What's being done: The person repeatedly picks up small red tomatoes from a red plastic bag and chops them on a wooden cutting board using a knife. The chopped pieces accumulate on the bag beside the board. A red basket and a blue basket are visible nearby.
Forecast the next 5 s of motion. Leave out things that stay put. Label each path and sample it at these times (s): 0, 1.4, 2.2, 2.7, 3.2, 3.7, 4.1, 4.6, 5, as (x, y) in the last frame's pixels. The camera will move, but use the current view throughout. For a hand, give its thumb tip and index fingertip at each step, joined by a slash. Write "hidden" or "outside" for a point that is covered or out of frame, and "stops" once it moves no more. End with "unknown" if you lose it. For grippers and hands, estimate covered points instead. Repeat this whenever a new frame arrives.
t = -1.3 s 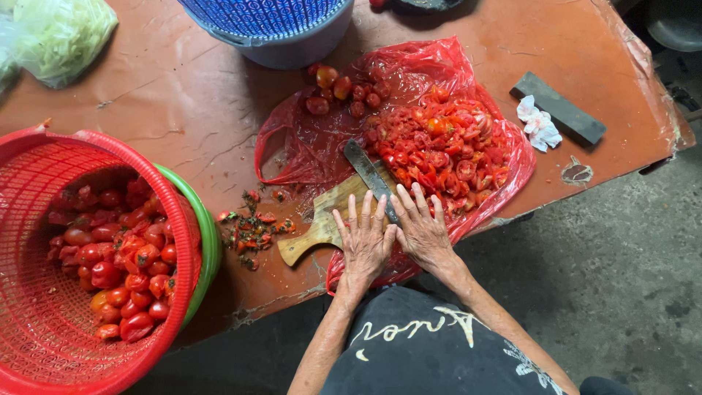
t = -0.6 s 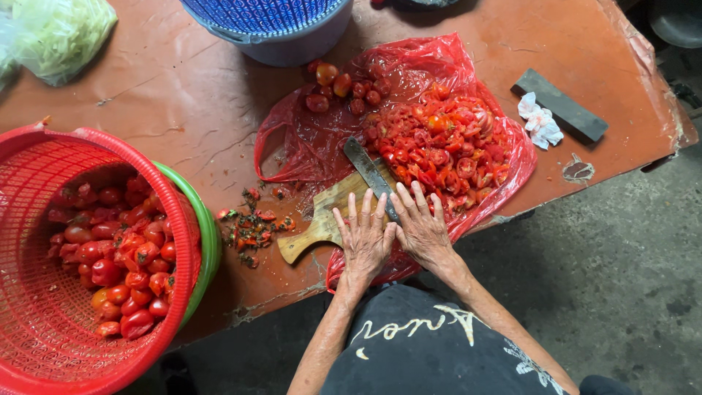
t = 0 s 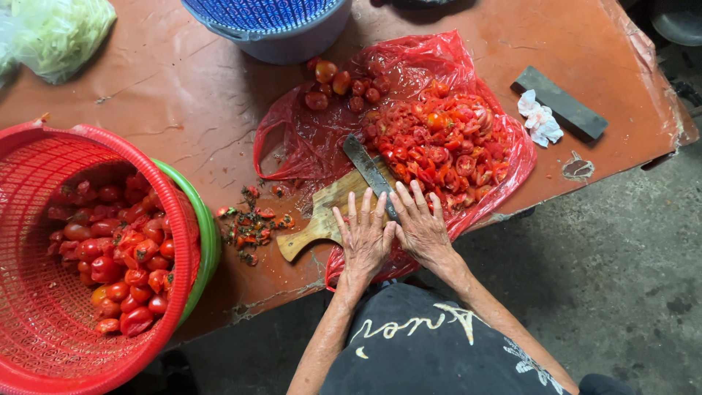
dark-bladed kitchen knife: (371, 176) (389, 179) (405, 182) (410, 194) (414, 197) (419, 207) (411, 196) (421, 210) (423, 211)
oval red tomato: (316, 101) (323, 90) (379, 187) (381, 174) (387, 183) stops
left hand: (394, 223)/(383, 196) (325, 116)/(326, 92) (377, 194)/(378, 192) (379, 194)/(377, 172) (382, 199)/(376, 180) (389, 201)/(384, 181) stops

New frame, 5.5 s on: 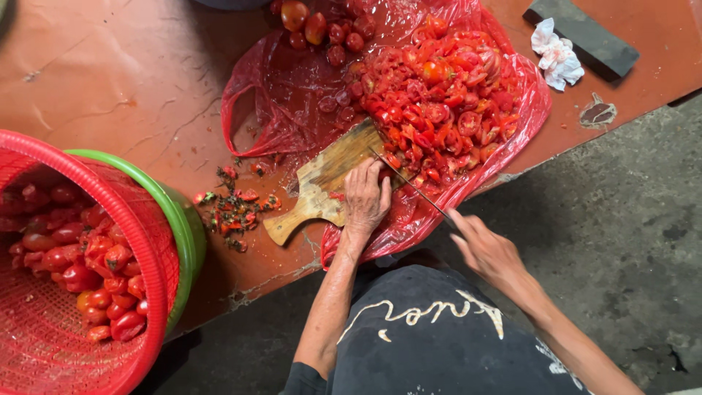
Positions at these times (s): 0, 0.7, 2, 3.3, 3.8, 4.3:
dark-bladed kitchen knife: (417, 191) (412, 188) (425, 185) (395, 175) (400, 183) (394, 179)
left hand: (385, 179)/(377, 162) (386, 179)/(377, 164) (383, 179)/(377, 165) (378, 178)/(374, 165) (378, 175)/(373, 164) (351, 154)/(352, 151)
right hand: (455, 242)/(450, 210) (454, 243)/(449, 211) (464, 237)/(463, 205) (435, 228)/(431, 196) (437, 237)/(435, 204) (435, 231)/(433, 199)

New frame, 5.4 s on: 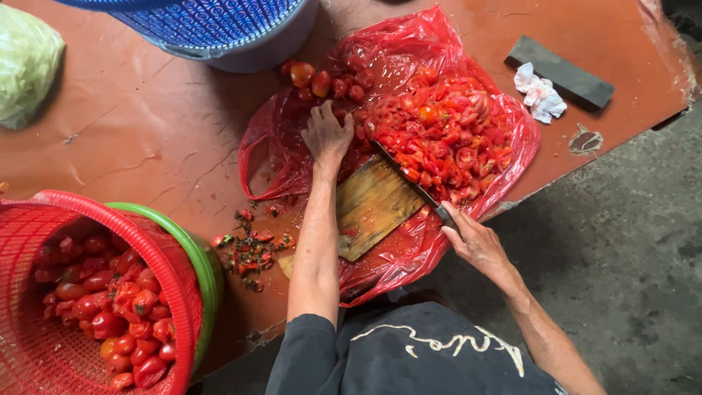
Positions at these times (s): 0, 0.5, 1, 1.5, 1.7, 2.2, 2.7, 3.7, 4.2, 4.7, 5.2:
dark-bladed kitchen knife: (412, 181) (414, 182) (410, 182) (417, 198) (426, 198) (405, 189) (408, 202) (415, 207) (409, 201) (413, 188) (413, 183)
small round red tomato: (341, 114) (361, 149) (395, 190) (394, 190) (396, 187) (393, 192) (387, 194) hidden hidden hidden hidden
small round red tomato: (305, 94) (305, 94) (305, 94) (305, 94) (305, 94) (305, 94) (305, 94) (305, 94) (305, 94) (304, 85) (388, 178)
left hand: (347, 117)/(327, 103) (356, 153)/(356, 151) (391, 205)/(382, 191) (391, 197)/(386, 186) (393, 198)/(387, 187) (393, 199)/(390, 188) (389, 199)/(384, 190) (358, 204)/(359, 203) (279, 192)/(273, 189) (311, 96)/(299, 80) (391, 191)/(381, 176)
right hand: (443, 231)/(445, 200) (444, 231)/(446, 199) (446, 234)/(446, 203) (464, 250)/(457, 219) (468, 251)/(465, 219) (446, 242)/(442, 211) (449, 251)/(445, 219) (460, 253)/(454, 222) (450, 246)/(446, 218) (444, 238)/(446, 208) (445, 233)/(446, 203)

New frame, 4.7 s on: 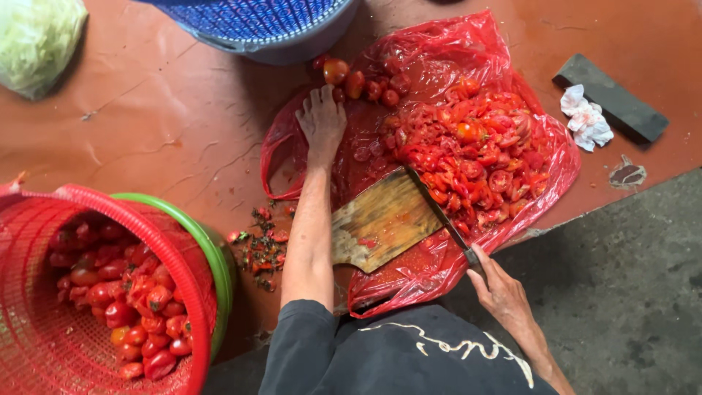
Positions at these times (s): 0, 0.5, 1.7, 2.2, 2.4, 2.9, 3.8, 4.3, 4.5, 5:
dark-bladed kitchen knife: (442, 217) (443, 214) (439, 225) (457, 228) (449, 231) (448, 235) (437, 216) (433, 212) (432, 214) (440, 217)
small round red tomato: (336, 95) (421, 212) (426, 221) (425, 216) (424, 215) (419, 214) hidden hidden hidden hidden
small dark red tomato: (320, 64) (320, 64) (320, 64) (320, 64) (320, 64) (320, 64) (320, 64) (327, 54) (330, 72) (341, 123)
left hand: (340, 104)/(329, 85) (420, 220)/(411, 204) (424, 221)/(421, 211) (418, 218)/(418, 212) (420, 219)/(415, 209) (417, 216)/(414, 207) (313, 69)/(312, 57) (327, 63)/(326, 46) (325, 68)/(334, 44) (347, 119)/(342, 115)
right hand: (470, 274)/(476, 243) (472, 270)/(478, 240) (478, 282)/(478, 249) (494, 288)/(497, 255) (488, 293)/(489, 260) (484, 296)/(484, 261) (466, 275)/(472, 245) stops

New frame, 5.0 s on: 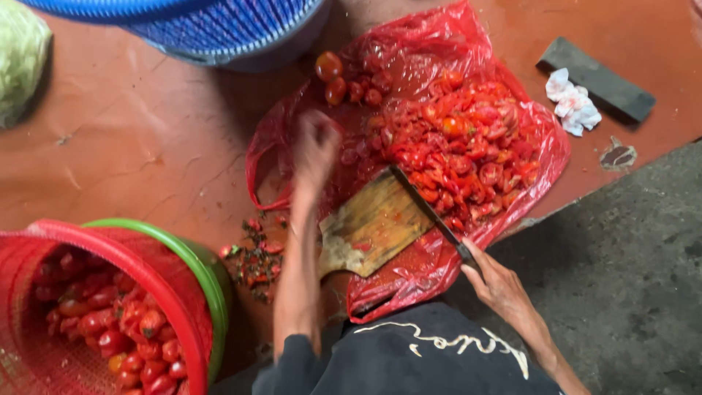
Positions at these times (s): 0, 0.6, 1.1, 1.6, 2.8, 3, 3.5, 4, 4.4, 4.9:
dark-bladed kitchen knife: (434, 216) (427, 225) (437, 235) (422, 229) (430, 229) (438, 215) (434, 233) (455, 227) (442, 234) (422, 235)
small dark red tomato: (326, 132) (418, 227) (420, 234) (412, 235) hidden hidden hidden hidden hidden hidden
glossy red tomato: outside outside outside outside outside outside outside (415, 178) (419, 238) (418, 235)
left hand: (332, 128)/(326, 123) (415, 234)/(406, 218) (412, 231)/(409, 222) (411, 235)/(407, 231) (384, 141)/(380, 125) (389, 30)/(380, 3) outside (421, 186)/(418, 163) (422, 249)/(418, 230) (420, 249)/(414, 234)
right hand: (464, 270)/(466, 237) (464, 280)/(465, 248) (482, 290)/(479, 259) (464, 288)/(463, 258) (474, 282)/(472, 252) (471, 266)/(473, 238) (463, 282)/(464, 254) (482, 273)/(485, 241) (477, 293)/(481, 260) (464, 286)/(461, 259)

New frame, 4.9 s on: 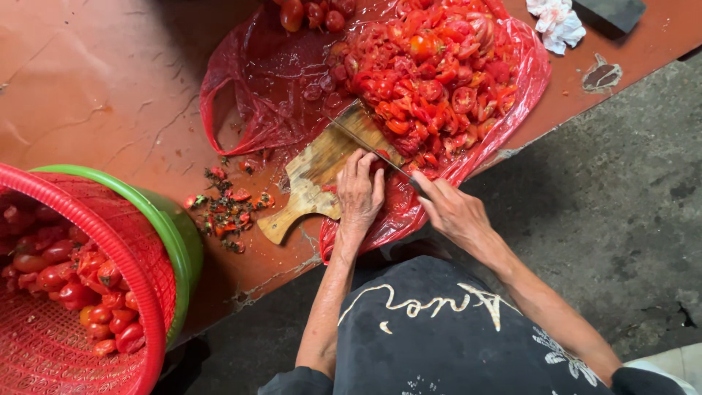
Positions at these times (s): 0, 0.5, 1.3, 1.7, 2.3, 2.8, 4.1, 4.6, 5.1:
dark-bladed kitchen knife: (380, 153) (406, 173) (418, 173) (401, 162) (401, 164) (402, 167) (396, 144) (391, 133) (387, 162)
small red tomato: (315, 15) (315, 15) (315, 15) (315, 15) (315, 15) (315, 15) (311, 8) (354, 136) (360, 153)
left hand: (380, 171)/(372, 154) (378, 170)/(368, 153) (386, 162)/(370, 140) (377, 161)/(372, 143) (379, 159)/(368, 141) (381, 163)/(370, 149) (311, 13)/outside (361, 142)/(351, 124) (361, 161)/(352, 143)
right hand: (424, 205)/(419, 175) (455, 230)/(452, 196) (461, 229)/(460, 195) (444, 220)/(441, 185) (446, 221)/(441, 187) (452, 224)/(447, 189) (430, 194)/(430, 163) (426, 187)/(427, 153) (424, 218)/(424, 183)

